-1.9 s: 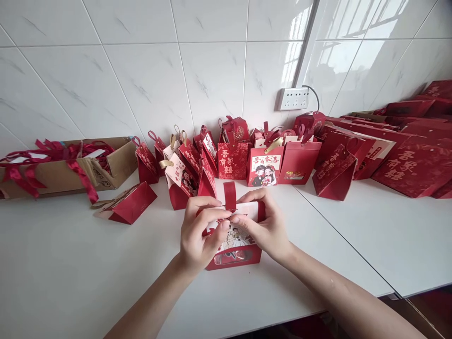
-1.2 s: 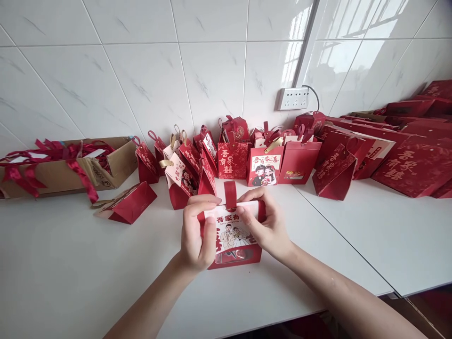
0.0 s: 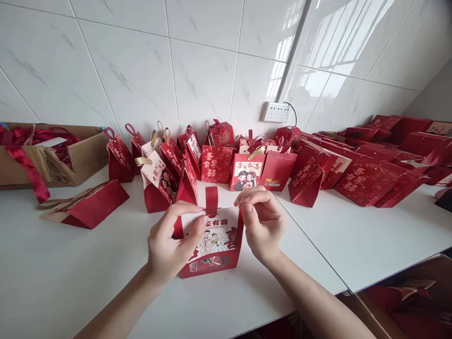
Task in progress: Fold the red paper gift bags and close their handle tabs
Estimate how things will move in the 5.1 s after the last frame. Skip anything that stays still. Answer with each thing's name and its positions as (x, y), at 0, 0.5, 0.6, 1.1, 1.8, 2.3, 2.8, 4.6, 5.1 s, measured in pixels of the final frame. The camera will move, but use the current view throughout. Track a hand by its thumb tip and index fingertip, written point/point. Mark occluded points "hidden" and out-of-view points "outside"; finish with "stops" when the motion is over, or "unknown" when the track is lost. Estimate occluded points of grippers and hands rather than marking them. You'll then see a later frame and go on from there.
red gift bag with white flap and window: (210, 242) (217, 244) (219, 247) (215, 245) (227, 214) (220, 190) (216, 186) outside outside
left hand: (201, 215)/(200, 214) (205, 218)/(204, 218) (207, 219)/(206, 219) (202, 216)/(203, 218) (217, 217)/(211, 203) (200, 202)/(185, 186) (199, 212)/(182, 179) unknown
right hand: (245, 201)/(244, 210) (246, 196)/(242, 194) (245, 202)/(233, 199) (220, 215)/(221, 218) (244, 178)/(244, 182) (243, 178)/(237, 177) (241, 179)/(235, 175) outside unknown

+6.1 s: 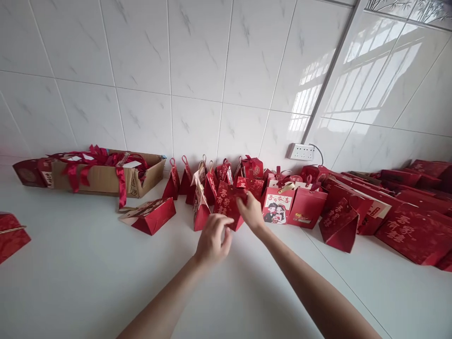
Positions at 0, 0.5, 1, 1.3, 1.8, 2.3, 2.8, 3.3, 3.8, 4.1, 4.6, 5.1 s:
red gift bag with gold characters: (228, 204) (245, 248) (252, 241) (250, 250) (249, 254) (248, 255) stops
left hand: (227, 228)/(234, 223) (238, 227)/(238, 217) (251, 251)/(265, 239) (240, 226)/(235, 216) (247, 225)/(235, 225) (245, 226)/(245, 225) (246, 227)/(252, 225) (243, 226)/(251, 224) (243, 227)/(250, 224) (243, 228)/(250, 224) (238, 228)/(251, 223) (244, 233)/(255, 225)
right hand: (236, 196)/(240, 200) (259, 231)/(260, 232) (254, 234)/(249, 219) (260, 226)/(259, 237) (254, 232)/(257, 242) (256, 235)/(258, 235) stops

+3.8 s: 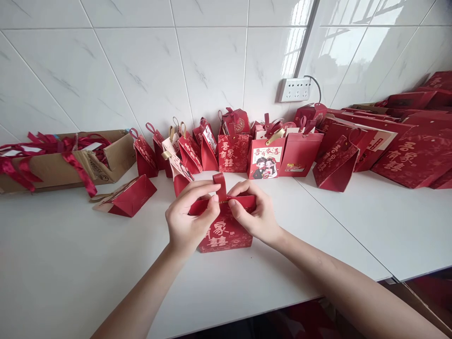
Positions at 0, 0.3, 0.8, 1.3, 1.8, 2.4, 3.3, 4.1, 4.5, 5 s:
left hand: (213, 194)/(220, 189) (214, 194)/(221, 189) (207, 196)/(221, 187) (216, 200)/(224, 188) (218, 198)/(209, 183) (218, 200)/(213, 190) (218, 200)/(215, 190) (218, 200)/(213, 193) (218, 200)/(214, 198) (218, 200)/(212, 197)

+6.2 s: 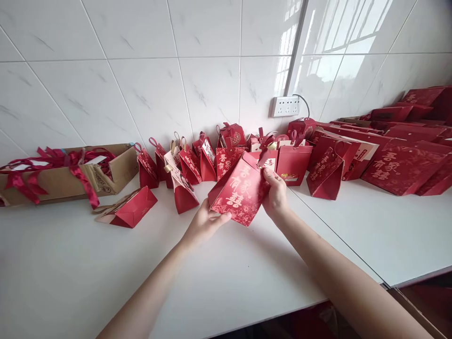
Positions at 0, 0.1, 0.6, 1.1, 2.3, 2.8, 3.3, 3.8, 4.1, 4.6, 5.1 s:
red gift bag with gold characters: (239, 191) (238, 188) (238, 194) (224, 192) hidden hidden hidden hidden hidden hidden hidden
wedding couple gift bag with gold ribbon: (184, 190) (184, 190) (184, 190) (184, 190) (184, 190) (184, 190) (177, 186) (219, 220) (223, 227) (225, 231) (220, 235)
left hand: (231, 210)/(225, 196) (230, 211)/(221, 191) (226, 214)/(205, 183) (206, 200)/(201, 182) (245, 232)/(249, 234) (239, 233)/(249, 236) (188, 195)/(186, 182) (208, 208)/(198, 200) (214, 213)/(220, 208) (218, 202)/(211, 208) (212, 208)/(221, 202)
right hand: (265, 167)/(264, 172) (264, 166)/(262, 171) (248, 172)/(239, 178) (247, 177)/(244, 184) unknown

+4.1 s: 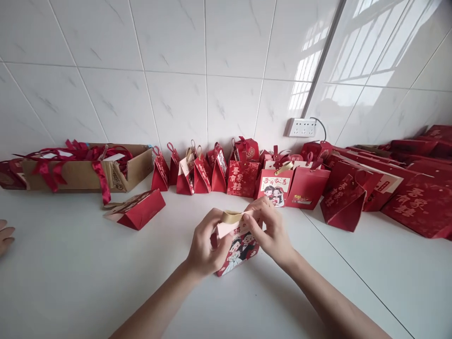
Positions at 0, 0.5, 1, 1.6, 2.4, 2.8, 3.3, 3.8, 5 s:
wedding couple gift bag with gold ribbon: (236, 246) (239, 251) (234, 255) stops
left hand: (228, 228)/(233, 224) (234, 217)/(226, 223) (228, 223)/(239, 219) (230, 224)/(239, 219) (228, 229)/(242, 215) (227, 227)/(240, 214) (228, 227)/(238, 215) (231, 225)/(236, 217) (231, 225)/(236, 219)
right hand: (245, 213)/(245, 220) (245, 223)/(249, 231) (241, 231)/(241, 233) (242, 229)/(242, 233) (243, 228)/(241, 230) (241, 228)/(242, 231) stops

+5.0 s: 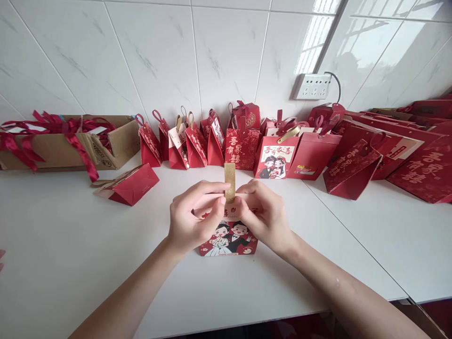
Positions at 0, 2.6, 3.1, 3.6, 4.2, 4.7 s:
wedding couple gift bag with gold ribbon: (229, 230) hidden hidden (230, 237) (224, 238) (228, 234)

